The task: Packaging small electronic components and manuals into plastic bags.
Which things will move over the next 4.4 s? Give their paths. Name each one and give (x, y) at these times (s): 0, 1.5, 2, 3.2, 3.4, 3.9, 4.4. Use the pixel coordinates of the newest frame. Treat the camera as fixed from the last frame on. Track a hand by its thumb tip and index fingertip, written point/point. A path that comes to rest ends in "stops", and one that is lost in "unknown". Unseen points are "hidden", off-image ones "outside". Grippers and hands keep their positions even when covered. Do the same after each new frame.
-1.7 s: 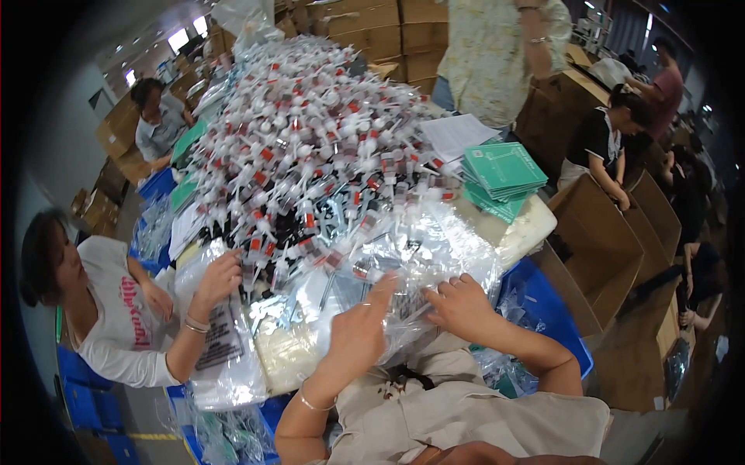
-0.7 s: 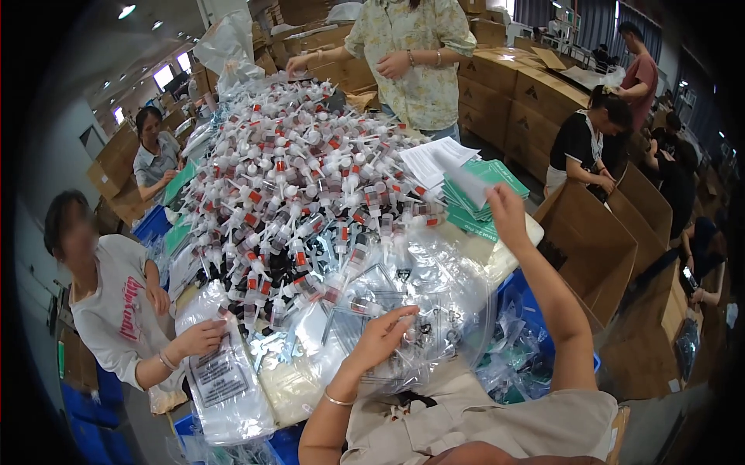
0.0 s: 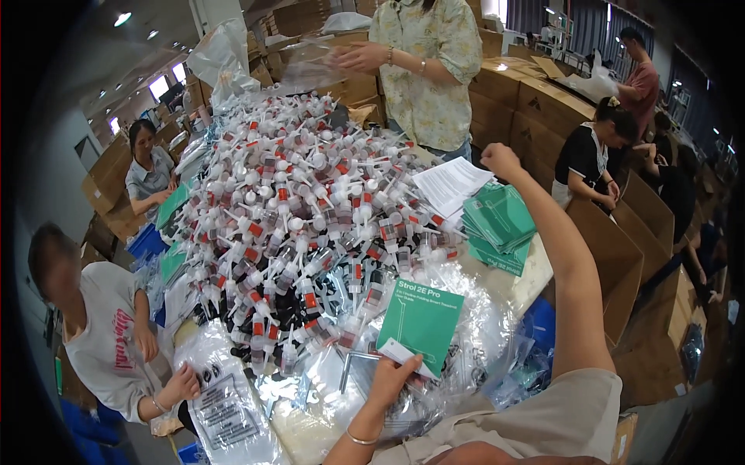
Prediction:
green manual booklet: (420, 327) (424, 347) (430, 330) (444, 352) (457, 343) (524, 313) (541, 387)
white instruction sheet: (451, 184) (459, 221) (449, 275) (394, 316) (413, 305) (471, 289) (533, 423)
clear plastic bag: (448, 343) (448, 343) (448, 343) (448, 343) (448, 343) (448, 343) (432, 350)
left hand: (418, 358)/(421, 357) (418, 368)/(418, 360) (426, 347)/(430, 350) (404, 332)/(414, 325) (424, 336)/(428, 338) (445, 357)/(439, 343) (479, 398)/(494, 359)
right hand: (483, 162)/(485, 157) (512, 198)/(513, 196) (474, 262)/(471, 264) (497, 329)/(477, 320) (487, 338)/(482, 322) (548, 311)/(543, 300) (570, 362)/(563, 362)

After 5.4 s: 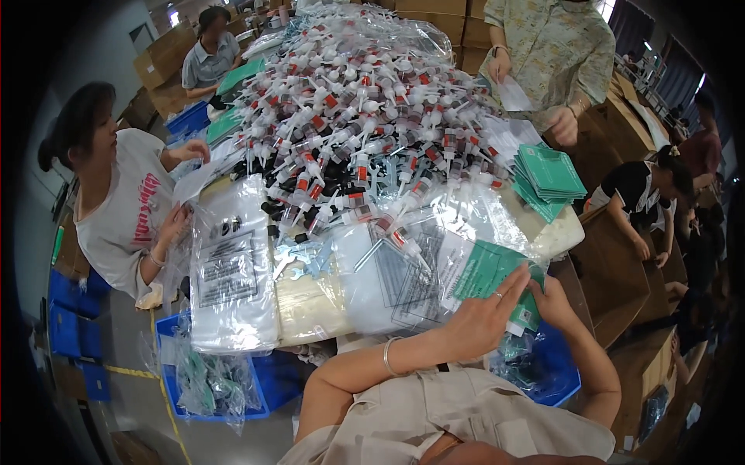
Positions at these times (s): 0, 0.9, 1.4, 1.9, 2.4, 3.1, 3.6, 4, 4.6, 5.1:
green manual booklet: (496, 282) (466, 277) (468, 249) (446, 230) (453, 233) (449, 249) (448, 244) (447, 254) (436, 238) (418, 240)
white instruction sheet: (456, 270) (417, 268) (404, 277) (395, 262) (395, 259) (396, 255) (394, 251) (393, 255) (400, 245) (376, 254)
clear plastic bag: (454, 273) (449, 275) (452, 257) (437, 246) (448, 248) (445, 256) (443, 255) (440, 258) (430, 252) (423, 247)
metal hex key: (368, 256) (368, 256) (368, 256) (368, 256) (313, 294) (440, 221) hidden hidden hidden hidden
small bottle with red label: (403, 241) (403, 241) (403, 241) (403, 241) (403, 241) (403, 241) (403, 241) (378, 217) (474, 235) (429, 239)
left hand: (500, 319)/(523, 272) (482, 289)/(489, 252) (475, 272)/(466, 234) (463, 254)/(449, 218) (465, 257)/(454, 222) (449, 259)/(450, 239) (451, 249)/(453, 223) (452, 251)/(450, 232) (460, 238)/(460, 212) (485, 250)/(493, 203)
right hand: (529, 282)/(522, 277) (505, 291)/(505, 290) (385, 247)/(385, 236) (366, 230)/(362, 223) (290, 277)/(287, 270) (429, 224)/(419, 213) (426, 198)/(426, 186) (393, 238)/(404, 214) (473, 222)/(466, 218) (446, 238)/(438, 237)

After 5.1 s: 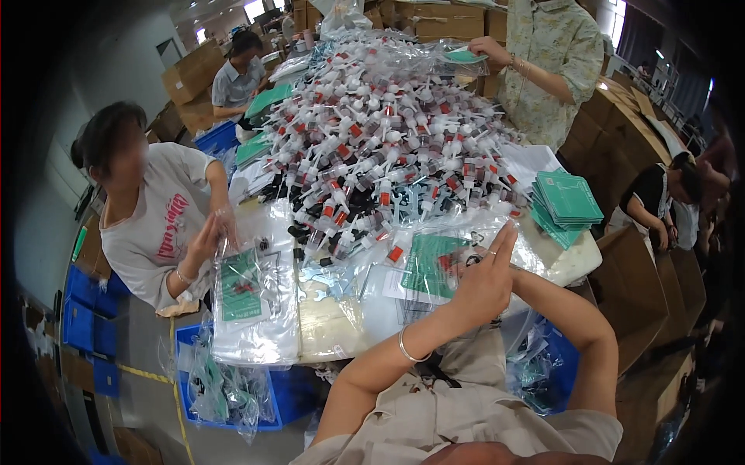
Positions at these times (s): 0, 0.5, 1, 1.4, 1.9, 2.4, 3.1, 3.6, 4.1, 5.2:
green manual booklet: (438, 266) (421, 268) (426, 275) (430, 275) (435, 274) (439, 271) (438, 271) (439, 271) (441, 268) (428, 268)
white instruction sheet: (397, 279) (379, 279) (384, 276) (387, 274) (389, 294) (396, 294) (395, 294) (395, 295) (398, 294) (385, 266)
small bottle with red label: (448, 265) (409, 264) (417, 268) (418, 267) hidden hidden hidden hidden hidden hidden
small black plastic parts: hidden hidden hidden hidden hidden (372, 196) (375, 204) (403, 191) (379, 196) (503, 242)
left hand: (502, 277)/(509, 231) (475, 258)/(469, 213) (470, 286)/(470, 254) (472, 282)/(472, 252) (475, 285)/(474, 255) (478, 284)/(476, 251) (480, 280)/(479, 266) (480, 281)/(477, 260) (479, 279)/(478, 257) (471, 263)/(474, 227)
right hand: (465, 264)/(458, 264) (453, 269)/(445, 266) (473, 208)/(473, 207) (455, 214)/(450, 201) (383, 210)/(383, 210) (368, 202)/(373, 197) (376, 213)/(379, 205) (388, 177)/(380, 188) (372, 200)/(375, 193) (500, 248)/(498, 239)

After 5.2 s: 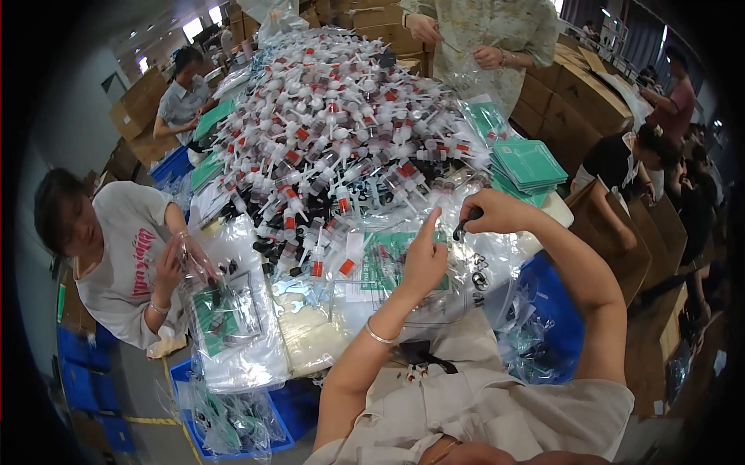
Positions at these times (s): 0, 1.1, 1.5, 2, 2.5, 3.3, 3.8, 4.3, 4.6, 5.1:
green manual booklet: (398, 260) (375, 246) (469, 218) (580, 333) (528, 387) hidden hidden hidden hidden hidden
white instruction sheet: (354, 267) (384, 254) (522, 224) (589, 327) hidden hidden hidden hidden hidden hidden
clear plastic bag: (413, 265) (377, 230) (473, 191) (577, 334) (528, 382) hidden hidden hidden hidden hidden
clear plastic bag: hidden (453, 287) (453, 287) (453, 287) (453, 287) (442, 262) (425, 261) (422, 258) (408, 266) (409, 268)
left hand: (440, 248)/(436, 211) (352, 164)/(364, 129) (415, 307)/(423, 282) (397, 272)/(399, 248) (420, 281)/(417, 255) (439, 277)/(436, 275) (440, 264)/(433, 264) (463, 283)/(448, 268) (469, 283)/(452, 267) (453, 275)/(448, 268)
right hand: (466, 228)/(463, 219) (370, 193)/(372, 182) (538, 136)/(540, 124) (600, 305)/(603, 305) (543, 422)/(538, 417) (477, 272)/(472, 275) (479, 249)/(485, 254) (460, 268)/(460, 270) (455, 266)/(456, 268) (454, 262)/(456, 266)

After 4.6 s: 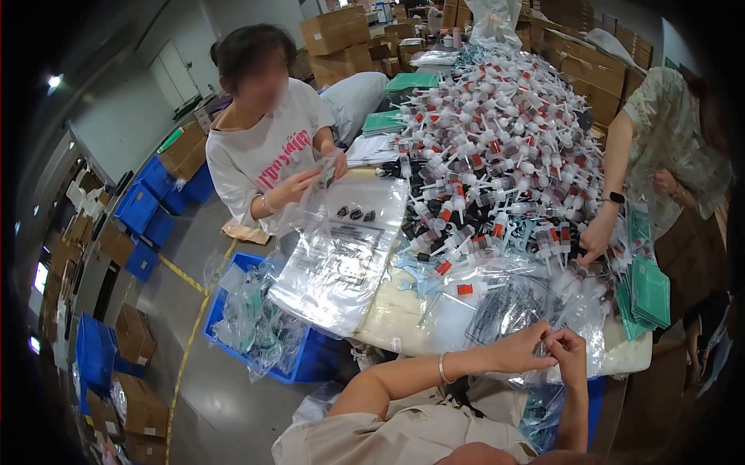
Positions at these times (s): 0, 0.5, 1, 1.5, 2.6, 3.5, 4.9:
clear plastic bag: (524, 314) (522, 316) (523, 314) (522, 311) (516, 319) (502, 311) (502, 311)
green manual booklet: (651, 291) (651, 291) (651, 291) (651, 291) (651, 291) (529, 321) (520, 331)
left hand: (550, 361)/(547, 338) (544, 345)/(543, 337) (539, 340)/(538, 340) (542, 335)/(537, 330) (502, 322)/(524, 297) (508, 292)/(513, 310) (515, 311)/(515, 318)
right hand: (549, 339)/(548, 342) (550, 336)/(549, 340) (547, 338)/(547, 343) (547, 331)/(540, 345) (620, 316)/(628, 317) (536, 364)/(531, 352) (617, 270)/(615, 261)

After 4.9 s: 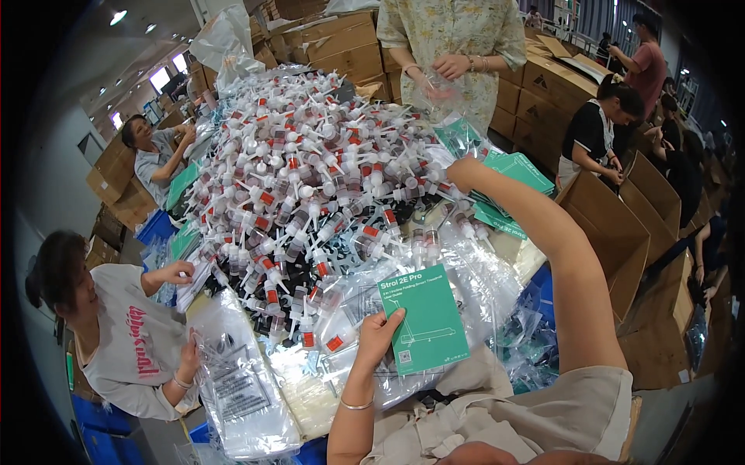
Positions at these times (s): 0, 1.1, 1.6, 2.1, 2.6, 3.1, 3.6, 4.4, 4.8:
green manual booklet: (423, 319) (425, 317) (424, 318) (418, 309) (402, 293) (412, 294) (428, 298) (444, 279) (439, 274)
white instruction sheet: (442, 157) (460, 151) (464, 146) (457, 164) (446, 240) (429, 260) (378, 271) (393, 281) (406, 303)
left hand: (400, 313)/(406, 317) (402, 310)/(409, 313) (401, 311)/(409, 314) (391, 305)/(402, 306) (373, 298)/(393, 294) (381, 294)/(401, 299) (379, 298)/(398, 304) (410, 306)/(423, 315) (412, 310)/(420, 317)
right hand: (465, 188)/(457, 183) (452, 165)/(443, 159) (447, 158)/(442, 149) (458, 141)/(457, 136) (503, 266)/(501, 264) (474, 315)/(474, 311) (467, 330)/(456, 300) (493, 281)/(480, 292) (489, 267)/(474, 267)

